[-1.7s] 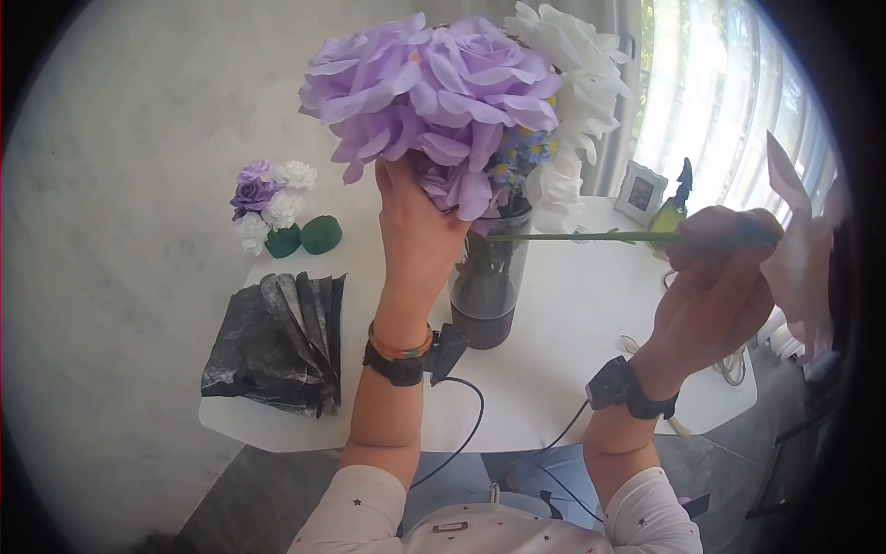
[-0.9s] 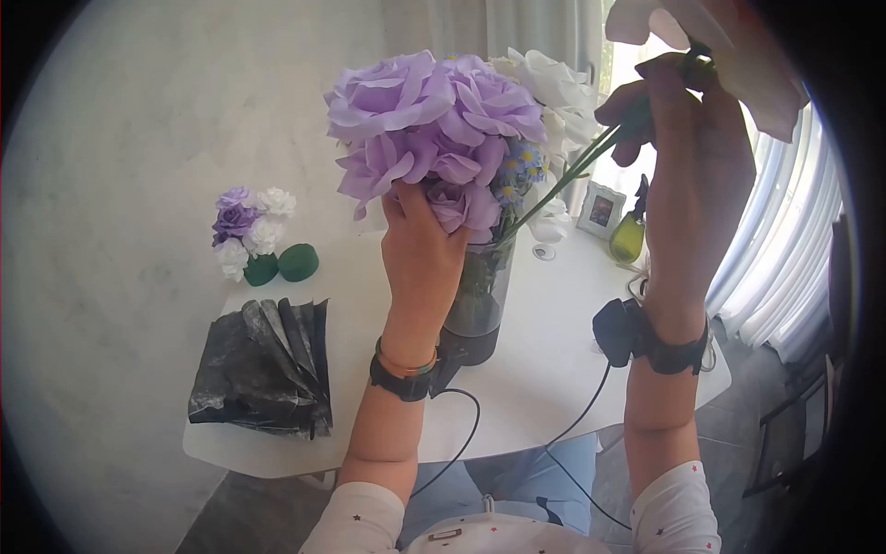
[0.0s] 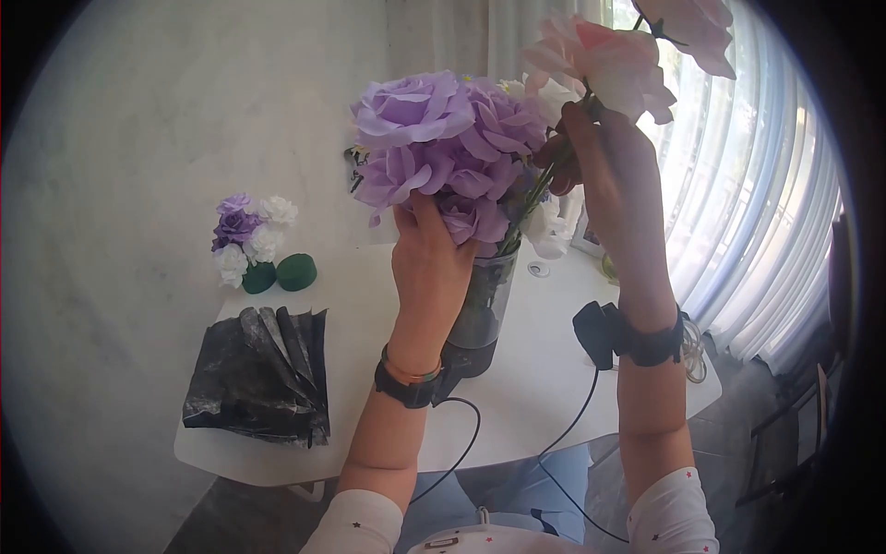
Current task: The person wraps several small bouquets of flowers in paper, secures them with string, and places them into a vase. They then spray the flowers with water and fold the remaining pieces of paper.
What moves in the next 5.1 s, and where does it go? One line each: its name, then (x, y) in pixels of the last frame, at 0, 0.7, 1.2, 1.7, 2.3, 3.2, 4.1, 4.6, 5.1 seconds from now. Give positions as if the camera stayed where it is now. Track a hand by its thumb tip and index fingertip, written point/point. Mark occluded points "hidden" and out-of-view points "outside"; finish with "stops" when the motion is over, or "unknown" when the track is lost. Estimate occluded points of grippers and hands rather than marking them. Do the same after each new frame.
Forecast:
pink rose bunch: (630, 58) (595, 94) (575, 124) (582, 129) (584, 137) (487, 129) (347, 118) (454, 108) (454, 108)
purple rose bunch: (440, 150) (428, 153) (422, 150) (426, 149) (433, 146) (373, 128) (406, 125) (510, 151) (510, 151)
left hand: (484, 228)/(417, 171) (482, 235)/(415, 177) (479, 237)/(419, 181) (482, 235)/(424, 181) (490, 236)/(425, 181) (454, 229)/(422, 181) (422, 247)/(360, 226) (595, 428)/(579, 397) (518, 370)/(494, 346)
right hand: (562, 120)/(553, 119) (535, 195)/(532, 154) (529, 204)/(525, 174) (531, 214)/(527, 186) (551, 238)/(543, 207) (691, 277)/(691, 264) (654, 363)/(649, 365) (582, 451)/(571, 461) (629, 403)/(618, 400)

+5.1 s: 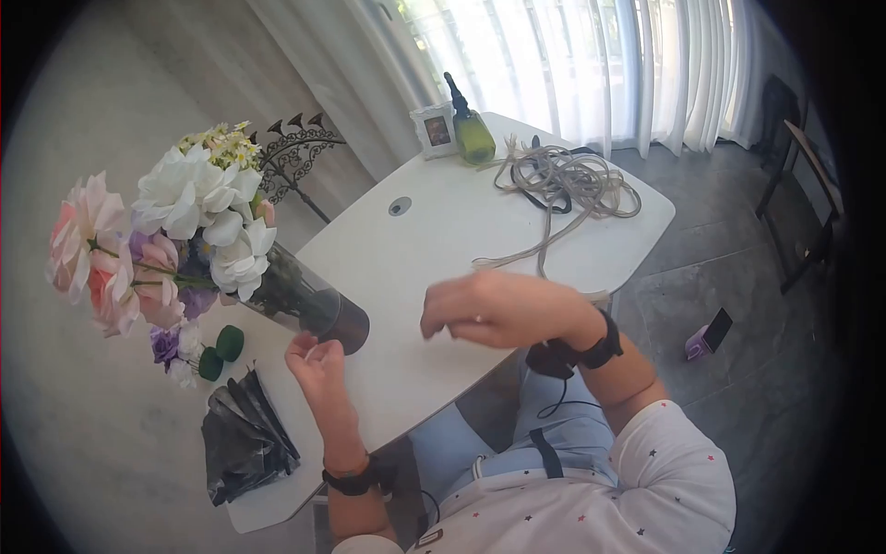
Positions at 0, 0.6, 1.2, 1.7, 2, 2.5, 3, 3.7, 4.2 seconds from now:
pink rose bunch: (111, 263) (105, 260) (96, 276) (97, 280) (94, 301) (96, 298) (93, 303) (91, 258) (97, 232)
purple rose bunch: (150, 252) (147, 250) (140, 254) (134, 258) (131, 260) (133, 248) hidden hidden (163, 182)
glass vase with dark base: (307, 298) (305, 302) (293, 293) (295, 299) (285, 305) (288, 308) (279, 306) (285, 299) (286, 297)
green spray bottle: (472, 132) (472, 132) (467, 135) (448, 143) (414, 228) (337, 352) (342, 344) (368, 305) (364, 299)
left hand: (341, 346)/(318, 335) (307, 295)/(249, 295) (290, 311)/(257, 285) (289, 303)/(253, 285) (281, 272)/(224, 277) (283, 270)/(226, 279) (264, 285)/(229, 269) (266, 267)/(223, 273) (263, 263)/(212, 273)
right hand: (459, 326)/(438, 330) (471, 115)/(486, 96) (442, 107)/(454, 106) (410, 85)/(423, 79) (349, 158)/(336, 148) (222, 341)/(215, 312) (224, 319)/(212, 276) (240, 272)/(230, 242) (238, 248)/(238, 236)

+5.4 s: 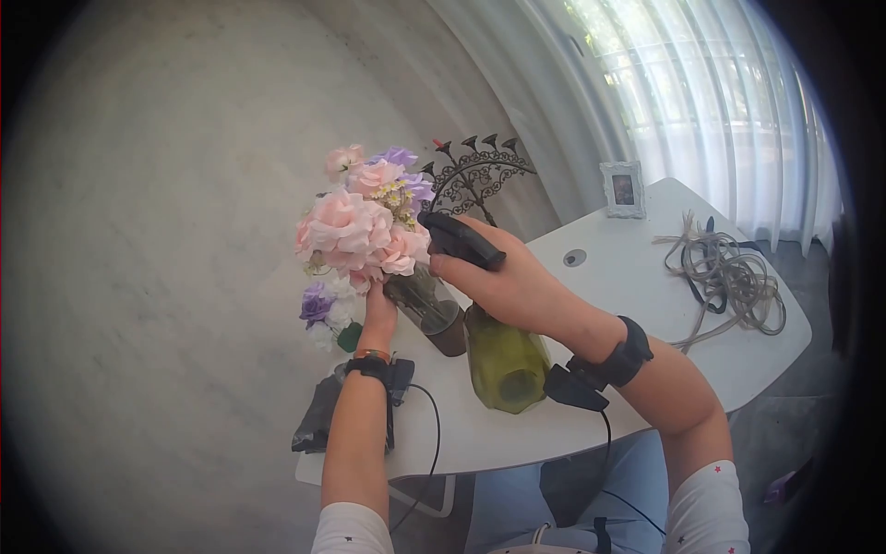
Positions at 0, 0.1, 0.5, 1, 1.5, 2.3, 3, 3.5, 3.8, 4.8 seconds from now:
pink rose bunch: (346, 163) (344, 160) (345, 160) (343, 159) (344, 158) (349, 157) (375, 136) (390, 132) stops
green spray bottle: (501, 339) (509, 339) (516, 308) (448, 256) (529, 247) (604, 198) (645, 235) (647, 234) (628, 244) (517, 288)
right hand: (440, 263)/(436, 250) (449, 259)/(445, 254) (422, 215)/(425, 226) (354, 175)/(369, 185) (443, 175)/(451, 189) (557, 140)/(560, 132) (621, 191)/(633, 179) (629, 202)/(644, 192) (612, 202)/(623, 184) (460, 220)/(469, 225)

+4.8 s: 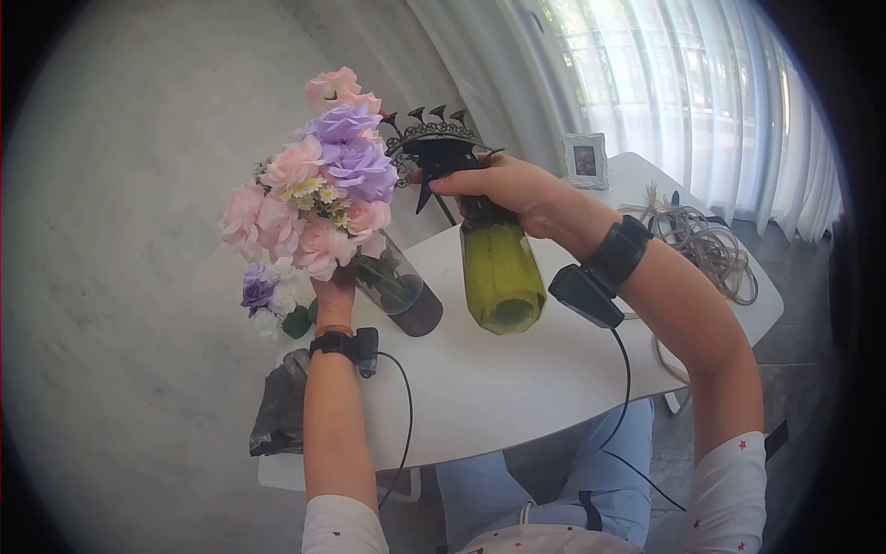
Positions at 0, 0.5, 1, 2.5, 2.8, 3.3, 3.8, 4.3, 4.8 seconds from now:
pink rose bunch: (339, 93) (342, 92) (353, 97) (310, 111) (305, 112) (347, 86) (407, 133) (407, 99) (385, 79)
glass vase with dark base: (396, 287) (397, 287) (402, 285) (385, 300) (384, 302) (401, 291) (421, 278) (427, 278) (419, 283)
green spray bottle: (497, 260) (511, 255) (614, 204) (601, 196) stops
left hand: (316, 245)/(325, 231) (313, 246)/(325, 230) (309, 254)/(323, 237) (322, 245)/(328, 233) (323, 245)/(330, 233) (345, 240)/(357, 230) (363, 241)/(363, 223) (342, 233)/(355, 218) (345, 239)/(356, 221)
right hand: (433, 182)/(441, 189) (446, 176)/(453, 188) (584, 147)/(589, 143) (545, 287)/(534, 262) (437, 300)/(429, 250) (438, 294)/(448, 266) (468, 221)/(474, 208) (498, 208)/(507, 202) (482, 289)/(472, 264)

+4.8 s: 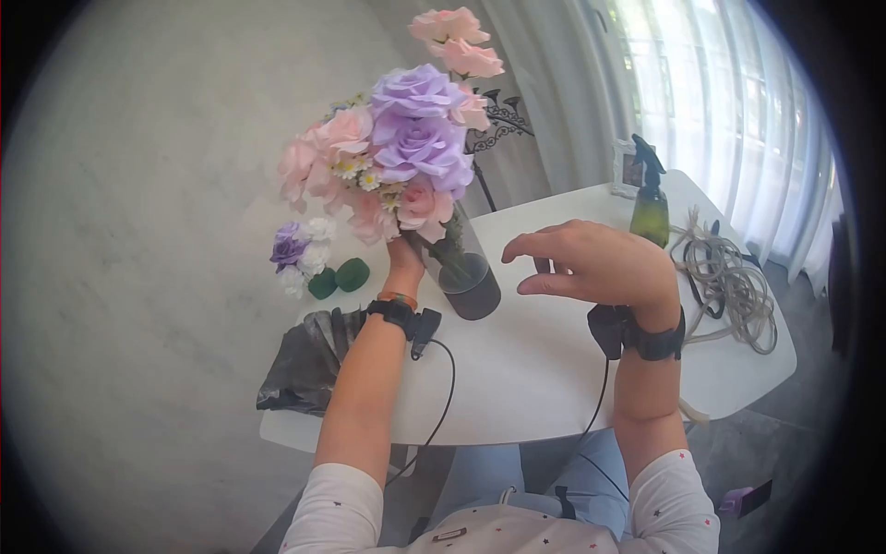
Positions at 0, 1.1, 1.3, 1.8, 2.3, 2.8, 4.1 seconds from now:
pink rose bunch: (460, 58) (408, 71) (412, 72) (447, 93) stops
glass vase with dark base: (460, 267) (435, 248) (436, 251) (442, 242) stops
black wrapping paper sheet: (302, 368) (302, 368) (302, 368) (302, 368) (294, 358) (255, 344) (525, 380)
left hand: (388, 209)/(401, 194) (392, 193)/(406, 186) (392, 195)/(402, 186) (301, 301)/(293, 301) (262, 351)/(253, 351) (207, 341)/(217, 335) (527, 303)/(532, 298)
right hand: (528, 287)/(521, 260) (460, 292)/(445, 272) (468, 290)/(452, 270) (493, 287)/(471, 265) (508, 313)/(487, 280) (495, 337)/(479, 309) (564, 301)/(557, 288)

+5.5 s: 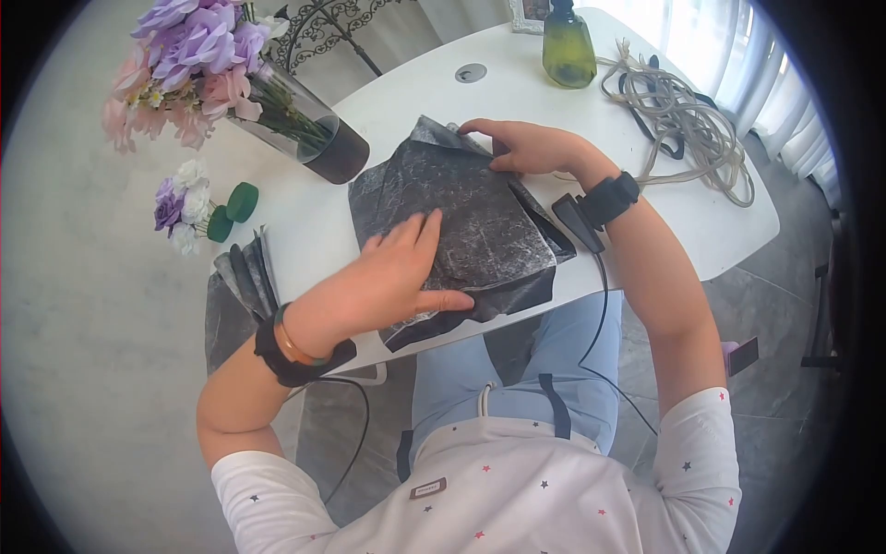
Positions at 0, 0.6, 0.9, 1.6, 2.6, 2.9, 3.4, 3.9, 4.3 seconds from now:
black wrapping paper sheet: (457, 233) (447, 212) (445, 202) (452, 206) (389, 182) (389, 219) (413, 211) (417, 214) (434, 245)
left hand: (461, 303)/(430, 210) (444, 301)/(431, 233) (383, 244)/(369, 198) (415, 301)/(434, 252) (293, 262)/(326, 274) (323, 302)/(356, 337) (347, 281)/(329, 231) (355, 339)/(332, 329) (374, 288)/(338, 285)
right hand: (493, 169)/(463, 131) (504, 156)/(474, 140) (501, 156)/(475, 141) (538, 157)/(502, 122) (583, 159)/(557, 132) (553, 155)/(539, 115) (544, 253)/(534, 208) (571, 206)/(567, 167) (552, 172)/(566, 152)

